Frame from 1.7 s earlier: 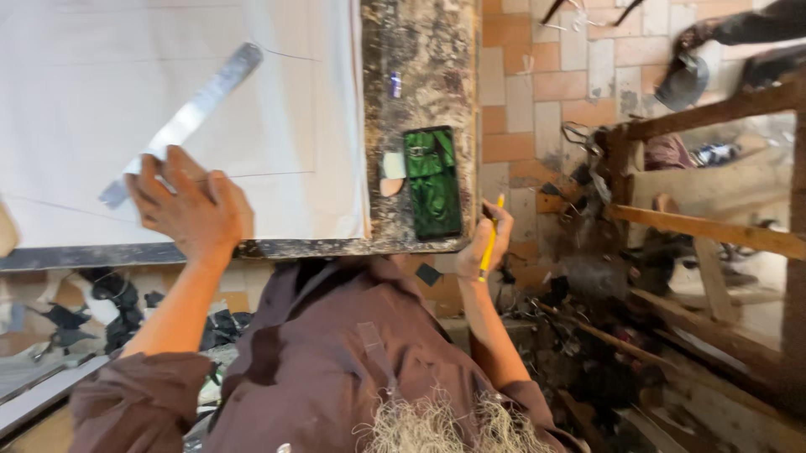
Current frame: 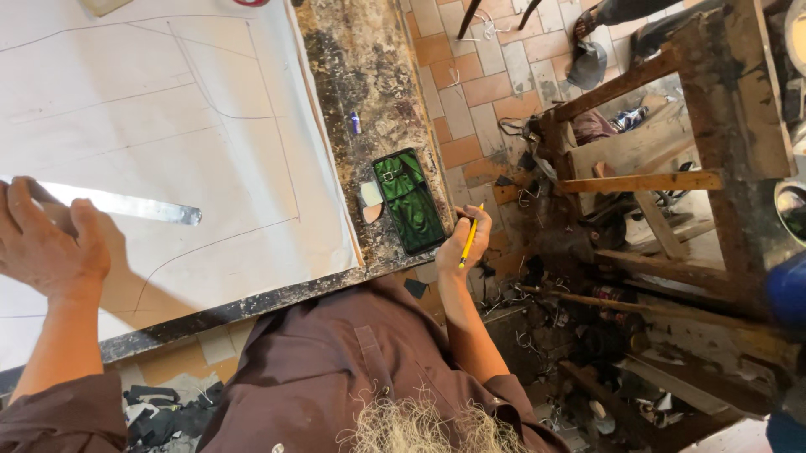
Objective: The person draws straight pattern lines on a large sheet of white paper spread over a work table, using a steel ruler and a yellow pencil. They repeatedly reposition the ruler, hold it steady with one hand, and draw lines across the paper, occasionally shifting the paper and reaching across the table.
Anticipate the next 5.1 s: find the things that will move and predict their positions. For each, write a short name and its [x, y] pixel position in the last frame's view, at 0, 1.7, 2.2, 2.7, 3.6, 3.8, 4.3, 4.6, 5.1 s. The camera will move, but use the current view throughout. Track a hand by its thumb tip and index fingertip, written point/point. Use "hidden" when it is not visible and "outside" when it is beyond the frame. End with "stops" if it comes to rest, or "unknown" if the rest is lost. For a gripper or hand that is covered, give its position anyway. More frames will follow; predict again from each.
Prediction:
steel ruler: [101, 201] hidden hidden [24, 202] outside outside outside outside outside
yellow pencil: [471, 235] [459, 249] [476, 235] [477, 232] [370, 337] [318, 338] [201, 290] [196, 288] [215, 298]
right hand: [470, 204]/[471, 189] [462, 202]/[465, 187] [474, 208]/[472, 195] [475, 208]/[476, 194] [361, 314]/[380, 312] [311, 306]/[327, 304] [189, 261]/[199, 252] [187, 261]/[188, 248] [207, 271]/[206, 261]

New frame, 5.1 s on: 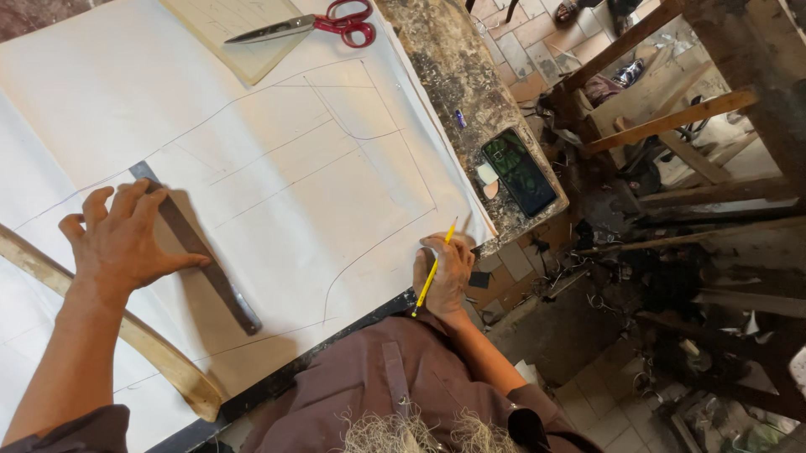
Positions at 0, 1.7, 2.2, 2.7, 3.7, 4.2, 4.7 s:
steel ruler: [196, 248] [213, 232] stops
yellow pencil: [435, 267] [595, 167] [593, 171] [578, 175] [583, 171] stops
right hand: [418, 250]/[424, 238] [583, 157]/[575, 146] [580, 160]/[573, 149] [568, 166]/[558, 160] [575, 162]/[564, 155] [577, 160]/[565, 153] [574, 164]/[568, 161]

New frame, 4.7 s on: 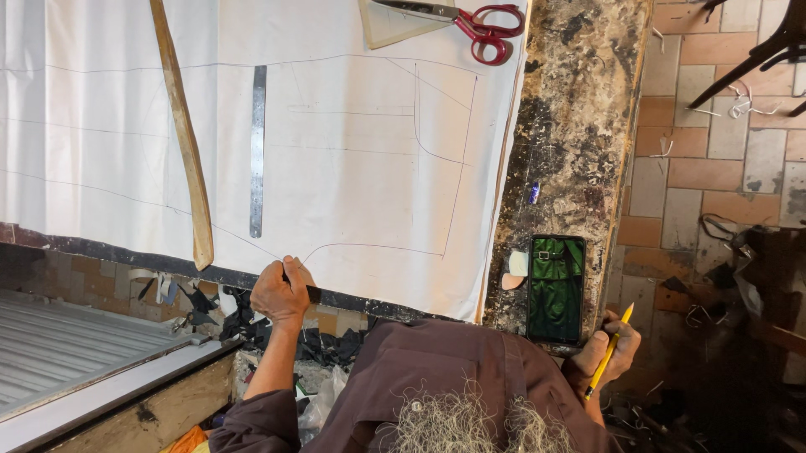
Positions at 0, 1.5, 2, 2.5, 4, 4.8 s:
steel ruler: [258, 151] [258, 151] [258, 151] [258, 151] [285, 176] [316, 136]
yellow pencil: [609, 351] [616, 355] [615, 355] [615, 355] [393, 290] [375, 183]
left hand: [287, 254]/[289, 278] [291, 261]/[290, 293] [290, 260]/[290, 294] [290, 261]/[292, 288] [257, 182]/[268, 172] [269, 135]/[266, 127]
right hand: [601, 334]/[608, 326] [611, 338]/[620, 318] [610, 338]/[618, 319] [610, 340]/[617, 319] [389, 261]/[393, 255] [378, 166]/[373, 152]

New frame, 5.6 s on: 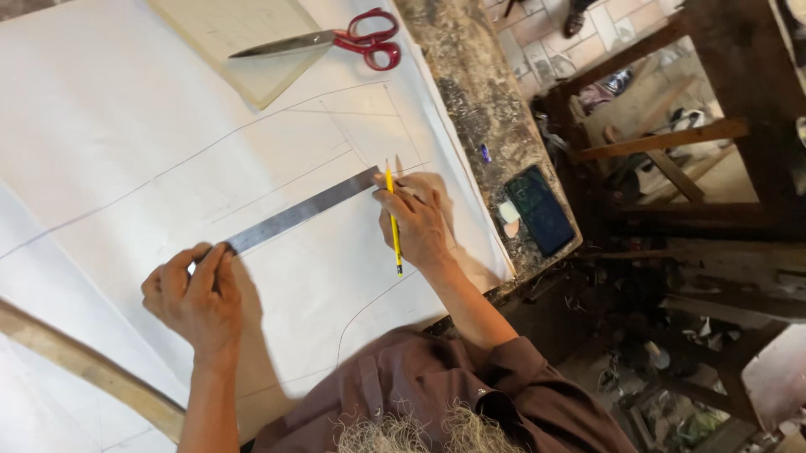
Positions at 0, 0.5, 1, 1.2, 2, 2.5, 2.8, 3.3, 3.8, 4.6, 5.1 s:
steel ruler: [287, 219] [332, 275] [426, 298] [425, 301] [414, 287] [423, 308] [422, 306] [425, 315] [427, 316] [432, 312] [442, 294]
yellow pencil: [394, 218] [446, 310] [481, 371] [478, 373] [479, 370] [476, 386] [477, 381] [526, 365] [427, 224] [440, 241] [518, 302]
left hand: [226, 255]/[221, 254] [284, 287]/[272, 267] [399, 288]/[410, 267] [392, 287]/[405, 264] [429, 307]/[417, 302] [418, 316]/[401, 272] [419, 311]/[396, 270] [419, 312]/[393, 270] [420, 314]/[389, 267] [430, 306]/[397, 265] [435, 293]/[411, 254]
right hand: [386, 207]/[379, 198] [426, 288]/[426, 279] [452, 362]/[468, 349] [449, 365]/[463, 352] [454, 356]/[458, 338] [452, 369]/[457, 360] [453, 365]/[458, 357] [508, 341]/[508, 324] [395, 228]/[393, 227] [412, 243]/[409, 234] [506, 298]/[501, 288]

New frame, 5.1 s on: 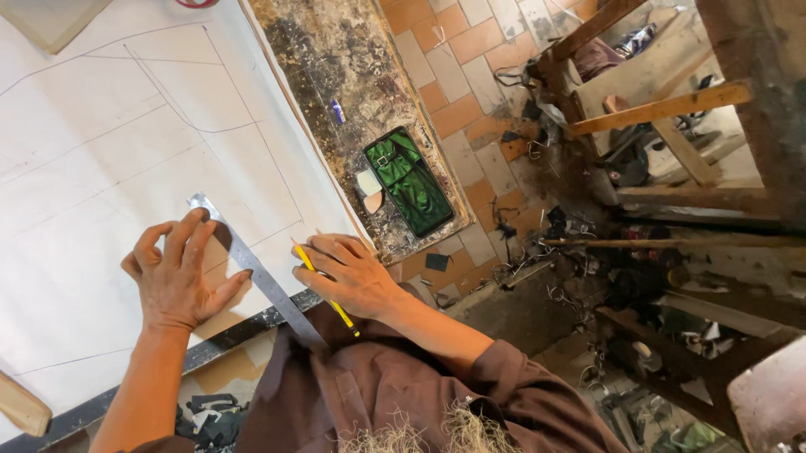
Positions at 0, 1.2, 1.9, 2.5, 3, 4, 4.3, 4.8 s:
steel ruler: [258, 272] [243, 256] [266, 252] [275, 264] [272, 261] [267, 263] [152, 255] [175, 288]
yellow pencil: [325, 287] [317, 290] [316, 290] [323, 294] [318, 299] [261, 200] [267, 269] [241, 303]
left hand: [249, 270]/[212, 225] [226, 245]/[184, 215] [273, 256]/[235, 194] [277, 273]/[241, 210] [280, 271]/[243, 208] [268, 266]/[232, 204] [124, 273]/[83, 247] [164, 293]/[120, 251]
right hand: [313, 282]/[298, 269] [308, 314]/[288, 276] [302, 300]/[302, 279] [311, 310]/[306, 284] [309, 299]/[304, 270] [229, 197]/[229, 185] [253, 273]/[249, 253] [222, 305]/[223, 294]

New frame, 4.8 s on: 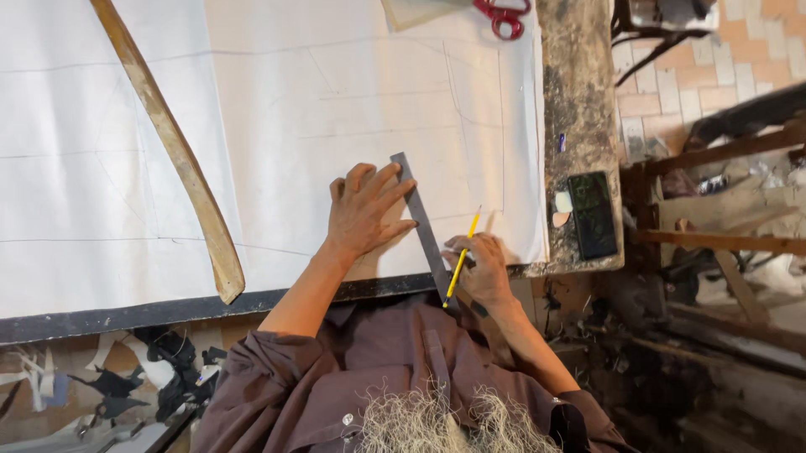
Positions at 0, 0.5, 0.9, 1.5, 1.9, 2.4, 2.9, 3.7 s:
steel ruler: [422, 226] [389, 224] [386, 205] [415, 175] [415, 162] stops
yellow pencil: [462, 258] [454, 284] [470, 227] [504, 177] [507, 173] stops
left hand: [411, 227]/[408, 184] [357, 211]/[346, 180] [353, 207]/[332, 191] [386, 201]/[382, 179] [438, 198]/[431, 159] [439, 192]/[433, 157] stops
right hand: [443, 254]/[453, 246] [438, 282]/[450, 266] [457, 222]/[463, 207] [490, 173]/[500, 159] [491, 170]/[503, 157] stops

